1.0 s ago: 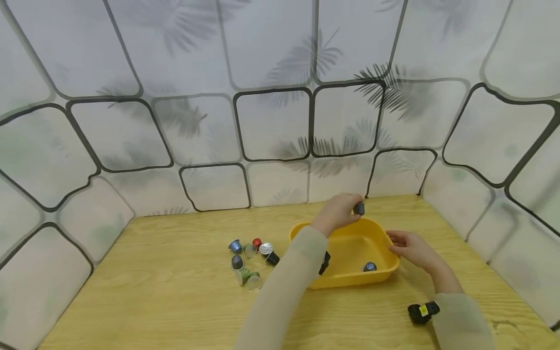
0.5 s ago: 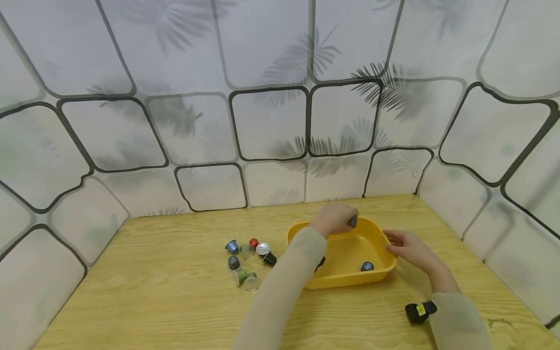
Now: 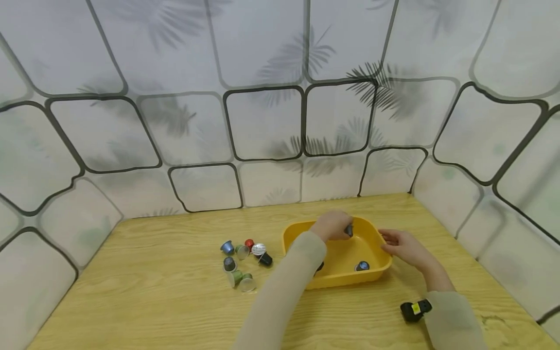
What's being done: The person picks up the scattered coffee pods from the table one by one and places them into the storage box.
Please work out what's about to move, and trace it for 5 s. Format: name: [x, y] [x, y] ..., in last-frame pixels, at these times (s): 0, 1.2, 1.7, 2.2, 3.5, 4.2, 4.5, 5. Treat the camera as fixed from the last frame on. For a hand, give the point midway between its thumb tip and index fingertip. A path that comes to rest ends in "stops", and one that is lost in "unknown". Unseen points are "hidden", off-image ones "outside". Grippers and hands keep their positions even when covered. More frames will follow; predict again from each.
left hand: [348, 235] [350, 240] [349, 241] [350, 242] [355, 224] [356, 205] [345, 210] [331, 224]

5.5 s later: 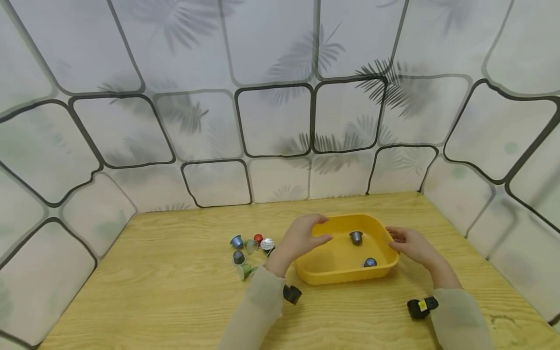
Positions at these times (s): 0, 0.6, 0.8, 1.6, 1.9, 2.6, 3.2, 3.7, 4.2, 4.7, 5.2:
left hand: [331, 228] [313, 231] [306, 232] [286, 233] [281, 237] [280, 248] [281, 256] [281, 261] [280, 263] [280, 261] [279, 250]

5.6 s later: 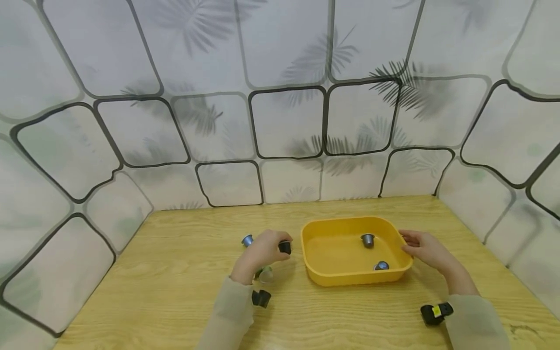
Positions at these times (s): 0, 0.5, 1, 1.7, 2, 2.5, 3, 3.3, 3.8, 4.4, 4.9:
black coffee pod: [284, 247] [298, 245] [318, 244] [338, 245] [349, 245] [365, 246] [368, 246] [368, 248] [365, 253] [362, 256] [362, 257]
left hand: [292, 248] [305, 247] [323, 247] [345, 247] [355, 246] [371, 246] [375, 247] [374, 249] [372, 253] [367, 258] [364, 259]

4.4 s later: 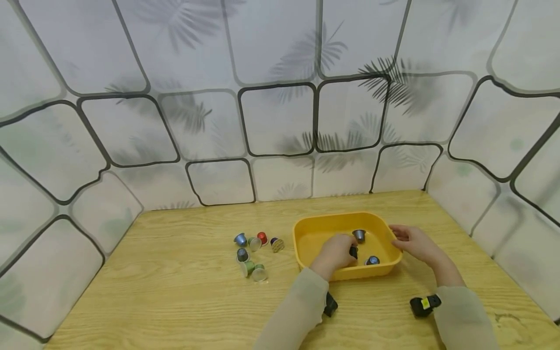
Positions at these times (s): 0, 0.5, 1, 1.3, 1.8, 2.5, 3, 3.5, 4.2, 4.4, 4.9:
left hand: [358, 254] [355, 254] [356, 254] [357, 255] [357, 255] [357, 255] [357, 256] [357, 254] [356, 235] [351, 231] [326, 229]

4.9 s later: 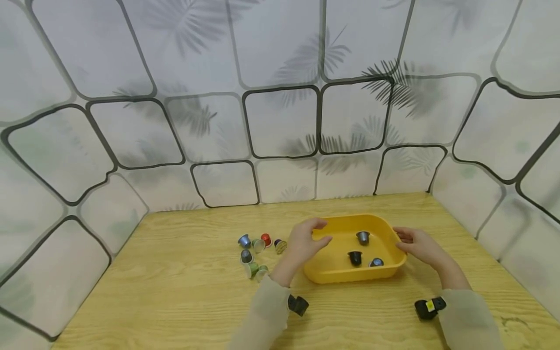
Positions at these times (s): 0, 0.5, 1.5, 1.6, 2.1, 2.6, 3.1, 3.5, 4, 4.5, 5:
light green coffee pod: [263, 273] [263, 273] [263, 273] [263, 273] [263, 273] [263, 273] [262, 274] [262, 274] [263, 271] [266, 259] [269, 238]
left hand: [329, 230] [290, 229] [277, 241] [276, 244] [272, 258] [269, 265] [267, 269] [266, 270] [267, 267] [270, 253] [271, 238]

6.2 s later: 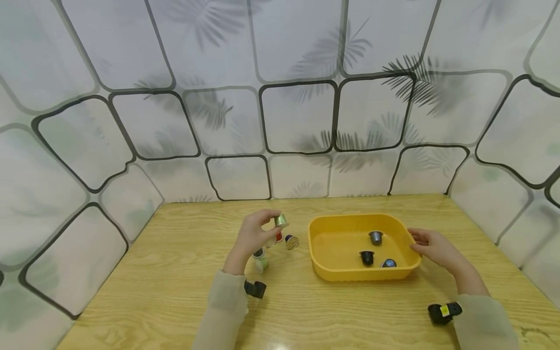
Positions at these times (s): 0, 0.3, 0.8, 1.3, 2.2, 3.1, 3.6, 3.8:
light green coffee pod: [281, 221] [285, 222] [298, 224] [321, 227] [367, 236] [388, 242] [396, 244] [397, 246]
left hand: [281, 220] [286, 222] [300, 224] [324, 227] [369, 236] [392, 243] [399, 244] [398, 248]

